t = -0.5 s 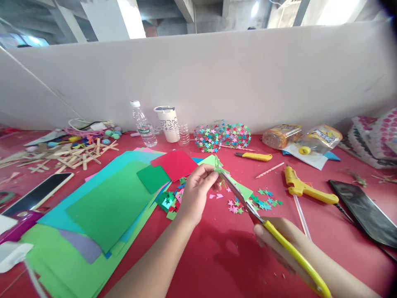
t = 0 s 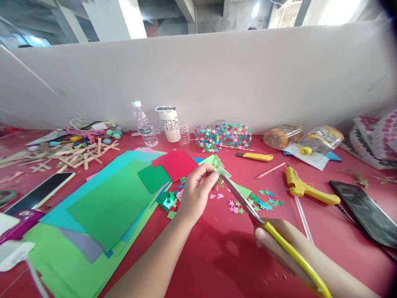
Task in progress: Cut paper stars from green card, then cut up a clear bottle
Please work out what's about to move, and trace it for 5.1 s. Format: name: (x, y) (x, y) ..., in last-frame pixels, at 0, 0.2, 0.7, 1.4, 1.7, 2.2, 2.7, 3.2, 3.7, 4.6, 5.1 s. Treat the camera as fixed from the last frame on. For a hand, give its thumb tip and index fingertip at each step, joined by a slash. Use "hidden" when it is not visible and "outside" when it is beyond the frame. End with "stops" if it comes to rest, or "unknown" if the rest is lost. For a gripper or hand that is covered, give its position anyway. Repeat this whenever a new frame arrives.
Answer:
scissors with yellow and red handles: (262, 223) (263, 222) (263, 223) (263, 222) (262, 221) (263, 221) (261, 223) (266, 212) (280, 201) (270, 268) (255, 261)
light green card with star cutouts: (233, 185) (233, 185) (234, 186) (233, 186) (232, 185) (233, 185) (234, 186) (219, 185) (188, 215) (165, 197) (165, 197)
left hand: (217, 174)/(218, 180) (217, 173)/(218, 180) (219, 175)/(219, 181) (218, 175)/(216, 179) (218, 176)/(217, 177) (222, 177)/(222, 179) (222, 178)/(221, 180) (214, 171)/(211, 177) (196, 187)/(196, 189) (189, 205)/(199, 202) (215, 190)/(221, 192)
right hand: (250, 228)/(267, 248) (247, 227)/(266, 247) (251, 226)/(270, 249) (252, 223)/(269, 248) (253, 224)/(263, 248) (257, 225)/(263, 249) (254, 224)/(260, 251) (247, 213)/(259, 235) (256, 197)/(268, 214) (276, 276)/(268, 261) (270, 281)/(256, 260)

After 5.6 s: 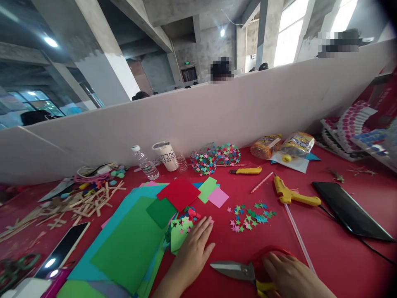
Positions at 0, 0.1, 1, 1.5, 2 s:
scissors with yellow and red handles: (256, 273) (255, 274) (254, 261) stops
black smartphone: (349, 210) (349, 210) (339, 199) (327, 192) (336, 198)
left hand: (213, 245)/(217, 224) (204, 246)/(207, 226) (209, 227)/(207, 211) (208, 206)/(206, 198) (210, 207)/(207, 198)
right hand: (276, 285)/(263, 270) (277, 286)/(264, 272) (329, 203)/(342, 196) (324, 198)/(340, 190) (341, 214)/(358, 197)

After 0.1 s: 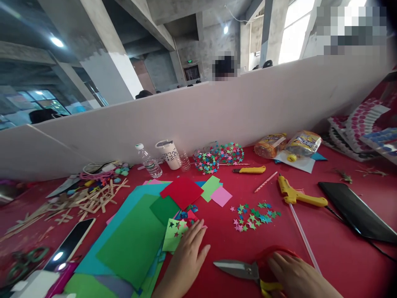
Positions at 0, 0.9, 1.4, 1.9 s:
scissors with yellow and red handles: (259, 273) (258, 260) stops
black smartphone: (355, 211) (347, 200) (334, 193) (344, 199)
left hand: (207, 243)/(210, 224) (213, 225)/(211, 209) (212, 204)/(210, 196) (213, 205)/(210, 196)
right hand: (281, 286)/(268, 271) (336, 204)/(350, 197) (331, 199)/(348, 191) (349, 215)/(367, 199)

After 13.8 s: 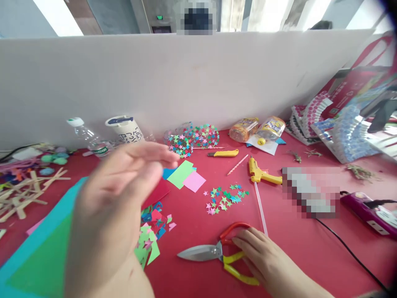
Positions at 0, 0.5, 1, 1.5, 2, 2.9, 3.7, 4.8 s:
small pink paper square: (194, 181) (194, 181) (183, 176) (167, 174) (163, 177) stops
small light green paper rectangle: (181, 174) (183, 170) (180, 167) (168, 167) stops
small blue paper piece: (169, 173) (169, 173) (190, 173) (180, 172) (175, 172) stops
right hand: (248, 256)/(231, 248) (224, 203)/(223, 204) (231, 185)/(230, 185) (236, 190)/(234, 191) (241, 191)/(239, 188) (261, 191)/(251, 174) (257, 180)/(261, 166) (259, 181)/(259, 166)

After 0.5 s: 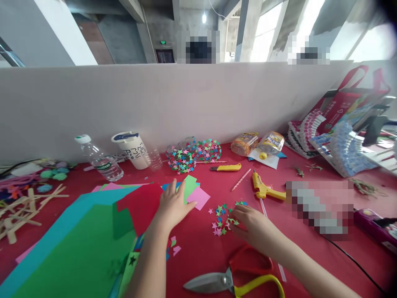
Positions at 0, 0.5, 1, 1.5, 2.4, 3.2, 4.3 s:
small pink paper square: (199, 198) (187, 191) (171, 190) (168, 193) stops
small light green paper rectangle: (189, 186) (184, 182) (173, 183) (169, 181) stops
small blue paper piece: (167, 187) (195, 189) (185, 187) (179, 187) stops
left hand: (193, 202)/(182, 183) (182, 196)/(180, 185) (189, 204)/(185, 193) (212, 219)/(208, 202) (208, 220)/(206, 212) stops
right hand: (233, 223)/(232, 223) (239, 202)/(237, 202) (244, 207)/(242, 208) (249, 209)/(246, 205) (269, 208)/(257, 190) (264, 196)/(267, 182) (265, 197)/(265, 181)

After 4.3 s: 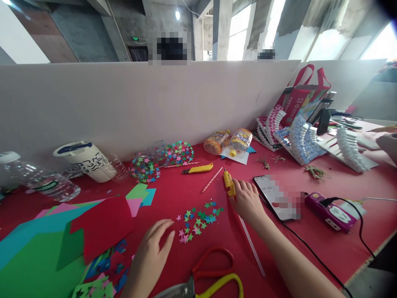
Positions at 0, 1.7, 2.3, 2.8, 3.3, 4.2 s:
yellow hot glue gun: (231, 186) (230, 189) (230, 189) (230, 189) (232, 187) (232, 177)
clear bottle with yellow cap and label: (240, 141) (240, 141) (205, 168) (140, 219) (126, 218) (119, 218)
left hand: (171, 232)/(172, 223) (158, 231)/(165, 223) (160, 231)/(166, 226) (144, 230)/(155, 207) (119, 225)/(129, 210) (110, 226)/(123, 209)

